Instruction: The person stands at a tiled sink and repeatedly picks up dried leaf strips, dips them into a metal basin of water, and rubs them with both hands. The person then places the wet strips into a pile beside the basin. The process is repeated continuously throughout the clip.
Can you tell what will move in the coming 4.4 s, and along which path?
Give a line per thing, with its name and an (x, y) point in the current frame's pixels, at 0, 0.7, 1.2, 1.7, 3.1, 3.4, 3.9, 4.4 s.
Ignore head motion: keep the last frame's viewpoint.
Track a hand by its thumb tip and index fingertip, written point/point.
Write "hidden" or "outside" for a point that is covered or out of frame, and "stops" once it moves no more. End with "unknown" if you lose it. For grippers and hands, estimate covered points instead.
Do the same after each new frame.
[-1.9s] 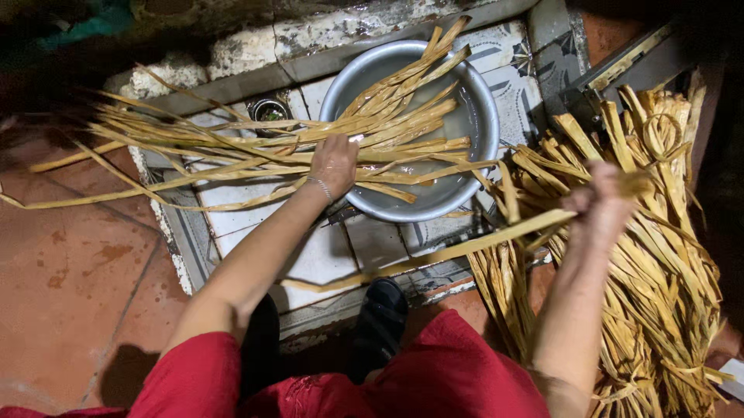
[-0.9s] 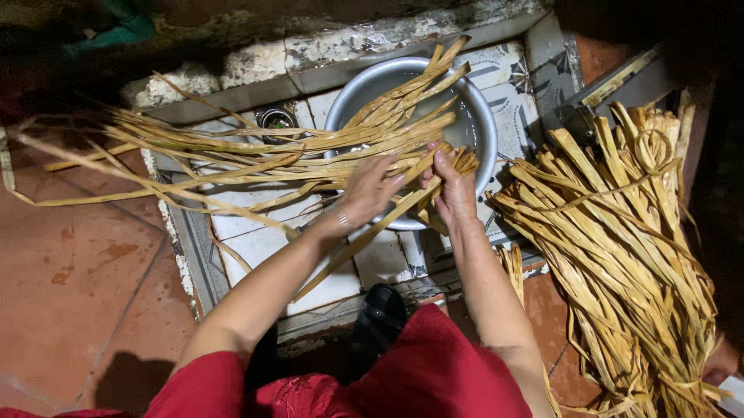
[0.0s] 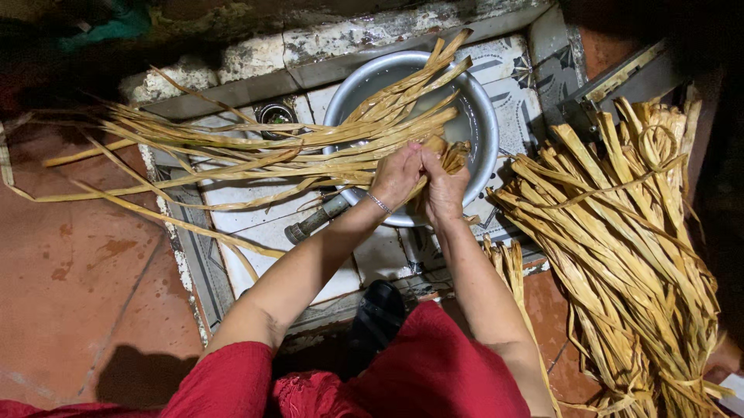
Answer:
bunch of dried leaf strips: (442, 160) (439, 166) (458, 175) (497, 186) (599, 250) (595, 236) (536, 204) (465, 174)
left hand: (419, 152)/(423, 150) (436, 171)/(432, 182) (443, 205)/(437, 214) (412, 235)/(406, 230) (342, 178)/(355, 175) (370, 178)/(372, 176) (364, 127)/(355, 126) (433, 156)/(429, 173)
right hand: (427, 151)/(431, 147) (456, 135)/(441, 140) (495, 125)/(483, 134) (600, 135)/(594, 137) (731, 211)/(724, 217) (734, 201)/(721, 210) (579, 125)/(570, 137) (481, 110)/(484, 102)

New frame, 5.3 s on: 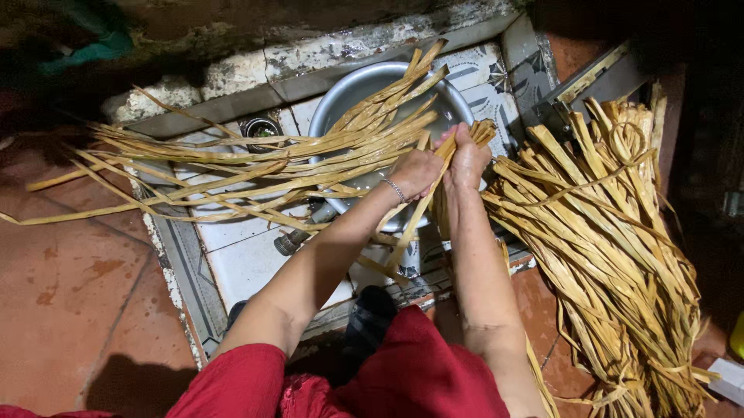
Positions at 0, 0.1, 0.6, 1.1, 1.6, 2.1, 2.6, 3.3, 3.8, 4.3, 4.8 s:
bunch of dried leaf strips: (442, 163) (451, 162) (483, 183) (523, 195) (522, 196) (513, 193) (504, 190) (444, 173) (435, 181) (452, 156) (486, 175)
left hand: (445, 154)/(434, 183) (446, 166)/(437, 182) (428, 221)/(421, 226) (370, 258)/(365, 255) (285, 249)/(277, 252) (314, 207)/(321, 196) (381, 180)/(383, 176) (448, 129)/(449, 136) (451, 146)/(439, 170) (450, 170)/(447, 173) (450, 205)/(445, 208)
right hand: (469, 118)/(460, 120) (479, 118)/(470, 123) (559, 140)/(559, 141) (631, 165)/(633, 166) (695, 180)/(692, 179) unknown

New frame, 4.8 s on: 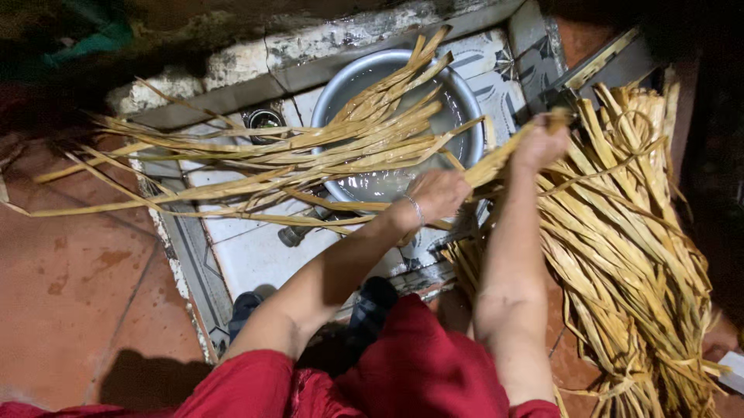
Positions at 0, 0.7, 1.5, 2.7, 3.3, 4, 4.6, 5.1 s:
bunch of dried leaf strips: (491, 165) (506, 172) (501, 166) (504, 126) (386, 112) (396, 108) (389, 109) (429, 103)
left hand: (454, 196)/(449, 198) (395, 234)/(391, 230) (263, 214)/(256, 219) (324, 177)/(326, 166) (369, 149)/(372, 136) (330, 125)/(339, 99) (371, 159)/(374, 142) (407, 172)/(409, 94)
right hand: (559, 107)/(561, 102) (624, 123)/(631, 119) (732, 124)/(724, 121) (688, 68)/(716, 67) (371, 167)/(377, 150) (471, 97)/(469, 98) (379, 157)/(384, 138) (450, 77)/(446, 79)

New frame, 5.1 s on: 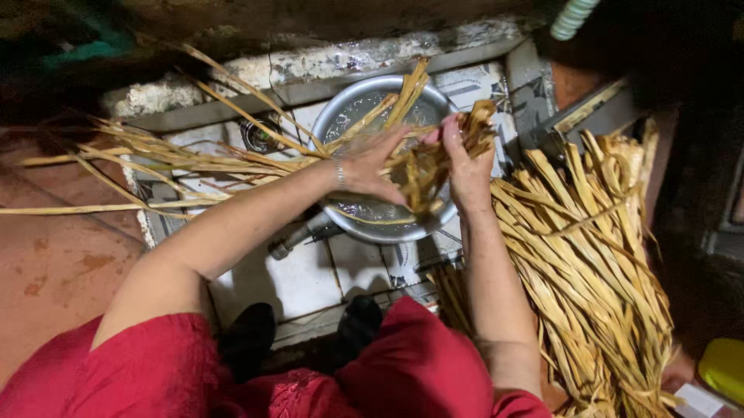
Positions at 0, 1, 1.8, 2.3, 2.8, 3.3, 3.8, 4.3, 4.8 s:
bunch of dried leaf strips: (430, 168) (345, 144) (553, 412) outside (522, 404) stops
small bunch of dried leaf strips: hidden hidden hidden (394, 213) (404, 205) (396, 208) (434, 229) (429, 196) (436, 218)
right hand: (449, 123)/(445, 123) (383, 211)/(390, 183) outside outside outside (522, 333)/(529, 323) (489, 201)/(477, 190) (447, 182)/(428, 180) (469, 172)/(470, 168)

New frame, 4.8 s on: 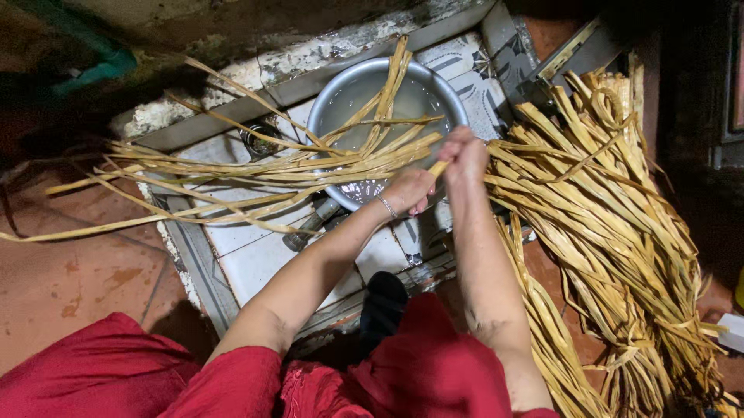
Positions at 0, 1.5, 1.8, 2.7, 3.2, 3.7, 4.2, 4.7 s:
small bunch of dried leaf strips: (437, 170) (477, 198) (463, 197) (415, 204) (419, 178) (419, 162) (445, 150) (476, 165)
left hand: (435, 174)/(433, 193) (317, 238)/(309, 236) (267, 241)/(262, 234) (353, 171)/(354, 167) (374, 190)/(375, 190) (422, 145)/(425, 143) (436, 170)/(431, 173) (431, 199)/(428, 201)
right hand: (462, 124)/(462, 120) (679, 154)/(676, 152) (685, 152)/(681, 151) (478, 154)/(470, 161) (459, 142)/(443, 133) (429, 139)/(413, 134) (460, 130)/(464, 124) (560, 128)/(553, 125)

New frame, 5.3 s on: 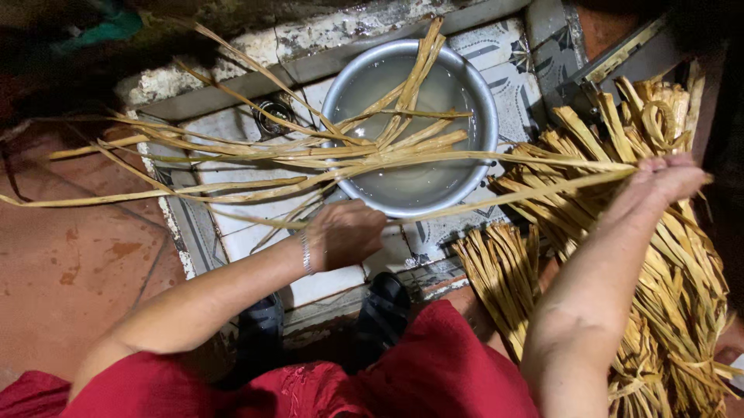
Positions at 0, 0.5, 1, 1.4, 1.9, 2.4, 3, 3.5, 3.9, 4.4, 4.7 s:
small bunch of dried leaf strips: (517, 195) (504, 221) (489, 198) (479, 182) (445, 170) (447, 151) (445, 151) (471, 161) (510, 168) (535, 193) (533, 194)
left hand: (369, 238)/(361, 242) (292, 239)/(289, 238) (258, 199)/(262, 181) (361, 134)/(366, 120) (385, 168)/(402, 164) (423, 161)/(420, 139) (455, 138)/(451, 158) (452, 179)/(446, 182) (436, 214)/(428, 208) (362, 246)/(354, 241) (322, 240)/(317, 238)
right hand: (697, 162)/(690, 152) outside/(741, 196) unknown

